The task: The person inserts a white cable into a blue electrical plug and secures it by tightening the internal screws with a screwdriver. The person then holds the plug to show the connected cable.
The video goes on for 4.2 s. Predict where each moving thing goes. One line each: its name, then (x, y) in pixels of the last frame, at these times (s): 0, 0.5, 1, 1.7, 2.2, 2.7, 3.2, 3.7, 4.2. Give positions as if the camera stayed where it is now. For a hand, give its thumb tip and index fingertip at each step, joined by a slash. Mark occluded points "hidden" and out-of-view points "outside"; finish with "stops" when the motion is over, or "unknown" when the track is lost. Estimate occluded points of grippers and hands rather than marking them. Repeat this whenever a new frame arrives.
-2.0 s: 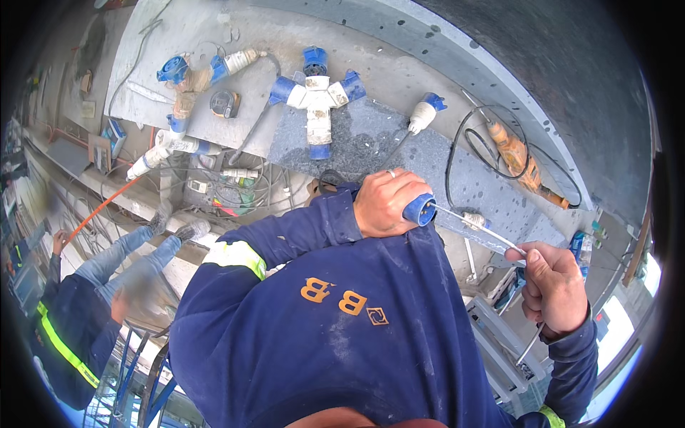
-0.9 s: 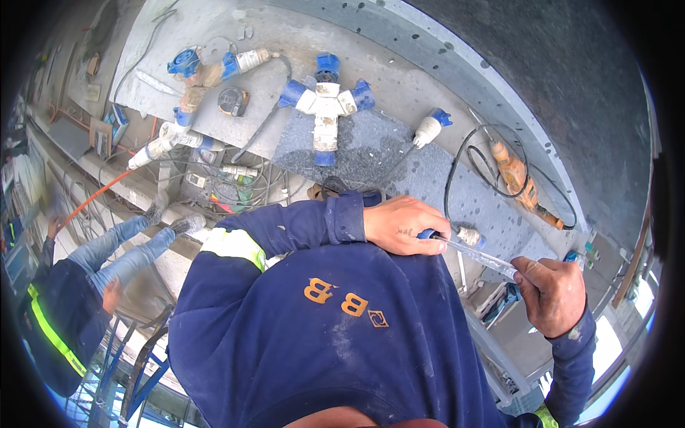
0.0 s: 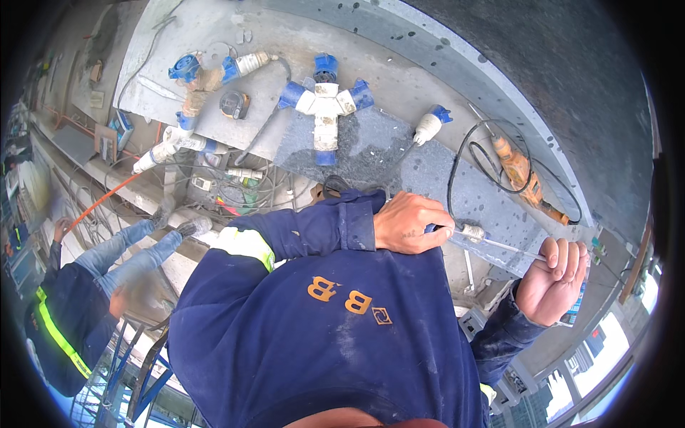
blue and white industrial plug: (433, 228) (426, 232) (416, 230) (421, 229) (421, 228) (423, 230) (425, 233) (424, 228) (424, 223)
bent metal rod screwdriver: (535, 257) (519, 269) (514, 292) (523, 284) (529, 290) (526, 291) (528, 282) (524, 270) (532, 262)
left hand: (447, 234)/(445, 230) (439, 257)/(439, 229) (428, 251)/(432, 228) (430, 252)/(438, 229) (424, 254)/(437, 232) unknown
right hand: (589, 253)/(584, 253) (576, 269)/(574, 266) (585, 278)/(573, 285) (600, 256)/(590, 234) (600, 284)/(589, 213) (584, 297)/(576, 229) (587, 281)/(569, 223) (584, 281)/(542, 261) (574, 318)/(534, 288)

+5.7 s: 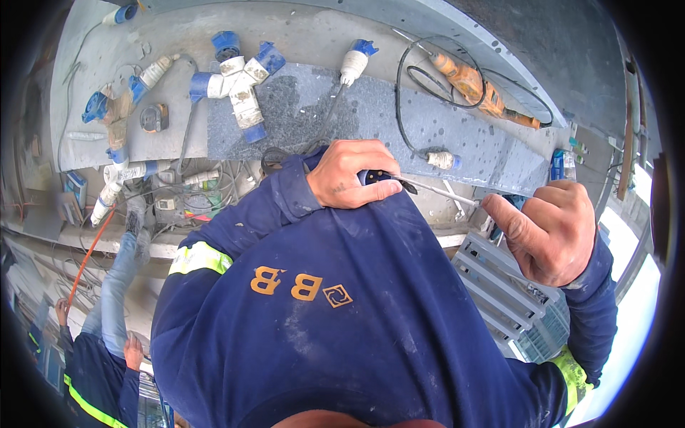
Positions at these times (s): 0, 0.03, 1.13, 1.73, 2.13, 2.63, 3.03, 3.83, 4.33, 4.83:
blue and white industrial plug: (374, 178) (374, 179) (381, 173) (376, 179) (375, 173) (380, 164) (356, 148) (349, 129) (344, 123) (341, 123)
bent metal rod screwdriver: (476, 203) (476, 205) (515, 234) (510, 248) (514, 228) (510, 216) (437, 194) (440, 200) (430, 188) (421, 189)
left hand: (397, 187)/(396, 173) (397, 189)/(397, 175) (399, 179)/(396, 170) (398, 193)/(394, 176) (399, 188)/(393, 172) (401, 171)/(397, 154) (366, 172)/(370, 134) (369, 151)/(362, 116) (361, 137)/(357, 106) (356, 131)/(346, 100)
right hand: (512, 227)/(490, 198) (509, 225)/(493, 195) (568, 218)/(538, 222) (544, 233)/(538, 254) (519, 265)/(526, 244) (522, 232)/(502, 210) (453, 218)/(442, 194) (472, 240)/(458, 202) (451, 230)/(445, 190) (456, 227)/(436, 191)

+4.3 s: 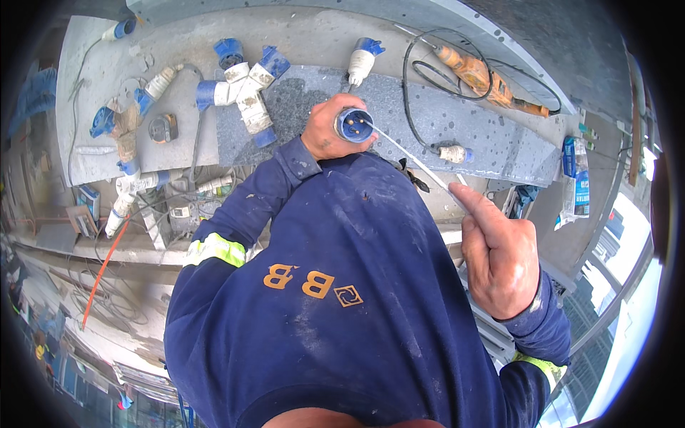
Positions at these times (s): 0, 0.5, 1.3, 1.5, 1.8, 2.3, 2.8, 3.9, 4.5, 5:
blue and white industrial plug: (353, 124) (350, 125) (353, 125) (355, 125) (351, 122) (363, 135) (377, 154) (381, 165) stops
bent metal rod screwdriver: (443, 186) (435, 188) (431, 180) (429, 180) (430, 175) (447, 180) (469, 167) (511, 187) (511, 178) (509, 194)
left hand: (371, 137)/(365, 106) (366, 131)/(354, 102) (367, 127)/(351, 101) (369, 131)/(354, 102) (365, 129)/(354, 101) (368, 146)/(370, 120) (379, 175)/(398, 144) (393, 159)/(396, 163) (397, 162)/(397, 165) (394, 192)/(398, 158)
right hand: (467, 227)/(459, 187) (471, 224)/(449, 190) (463, 218)/(445, 181) (455, 224)/(445, 181) (463, 208)/(444, 176) (467, 205)/(450, 179) (511, 191)/(483, 160) (586, 210)/(539, 175) (559, 153)/(532, 171) (552, 171)/(526, 189)

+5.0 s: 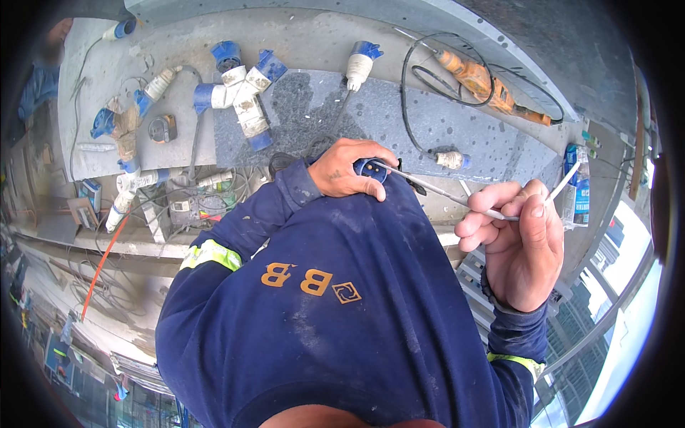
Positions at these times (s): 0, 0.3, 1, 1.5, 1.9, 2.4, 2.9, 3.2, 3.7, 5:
bent metal rod screwdriver: (495, 214) (479, 237) (477, 206) (473, 225) (467, 232) (470, 229) (469, 231) (473, 226) (470, 226) (474, 200)
left hand: (385, 200)/(391, 166) (382, 204)/(391, 163) (382, 196)/(388, 167) (388, 193)/(394, 165) (382, 197)/(384, 169) (385, 193)/(387, 169) (389, 192)/(387, 165) (390, 192)/(388, 165) (392, 193)/(389, 164) (385, 165)/(394, 160)
right hand: (542, 194)/(513, 210) (516, 218)/(497, 234) (480, 257)/(480, 230) (487, 264)/(478, 225) (478, 271)/(470, 235) (482, 250)/(473, 230) (483, 246)/(476, 229) (485, 242)/(479, 226) (482, 241)/(475, 225) (489, 223)/(471, 179)

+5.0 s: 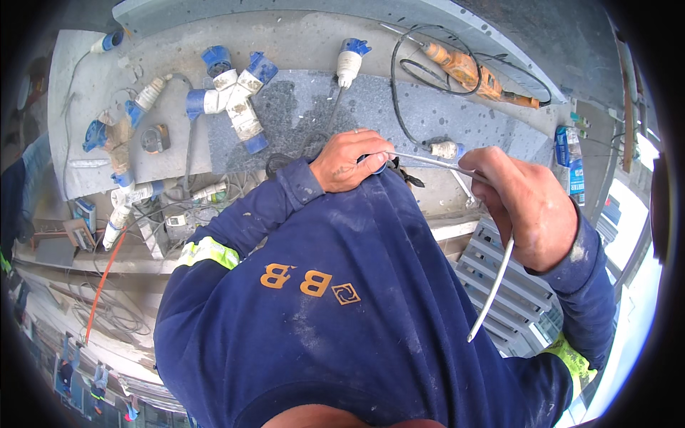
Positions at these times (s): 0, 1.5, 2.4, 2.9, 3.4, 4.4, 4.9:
blue and white industrial plug: (372, 163) (372, 160) (371, 159) (372, 159) (368, 154) stops
bent metal rod screwdriver: (478, 178) (491, 169) (489, 205) (487, 182) (482, 184) (484, 145) (482, 144)
left hand: (384, 157)/(391, 152) (382, 157)/(382, 147) (383, 167)/(383, 139) (384, 164)/(385, 148) (385, 171)/(378, 143) (384, 182)/(368, 136) (383, 182)/(368, 135)
right hand: (495, 198)/(473, 158) (524, 194)/(510, 139) (531, 166)/(517, 180) (488, 250)/(481, 217) (423, 171)/(437, 159) (413, 146)/(417, 133) (405, 147)/(413, 142)

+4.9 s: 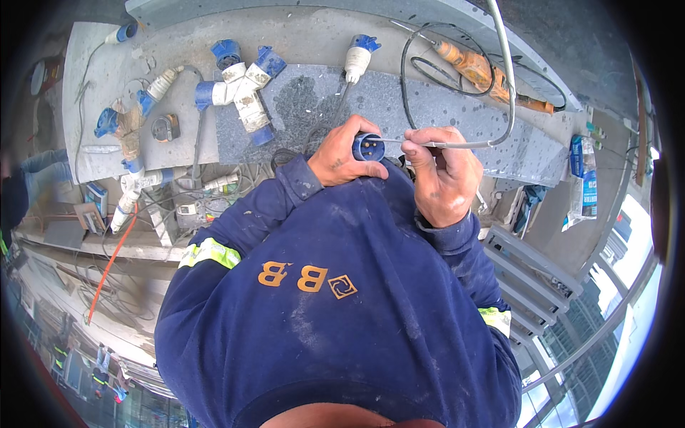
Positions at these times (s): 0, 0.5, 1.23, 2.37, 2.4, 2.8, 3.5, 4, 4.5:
bent metal rod screwdriver: (487, 144) (469, 159) (480, 146) (470, 182) (472, 178) (485, 142) (478, 139) (521, 188) (507, 187)
left hand: (386, 180)/(374, 132) (383, 179)/(373, 133) (386, 179)/(371, 131) (387, 174)/(377, 116) (387, 175)/(376, 117) (387, 170)/(373, 112) (381, 170)/(378, 122) (367, 181)/(373, 142) (367, 190)/(375, 146)
right hand: (406, 144)/(415, 138) (402, 147)/(400, 141) (392, 141)/(397, 125) (403, 149)/(406, 128) (404, 146)/(407, 127) (408, 136)/(421, 127) (407, 148)/(405, 136) (440, 165)/(452, 162) (435, 166)/(449, 162)

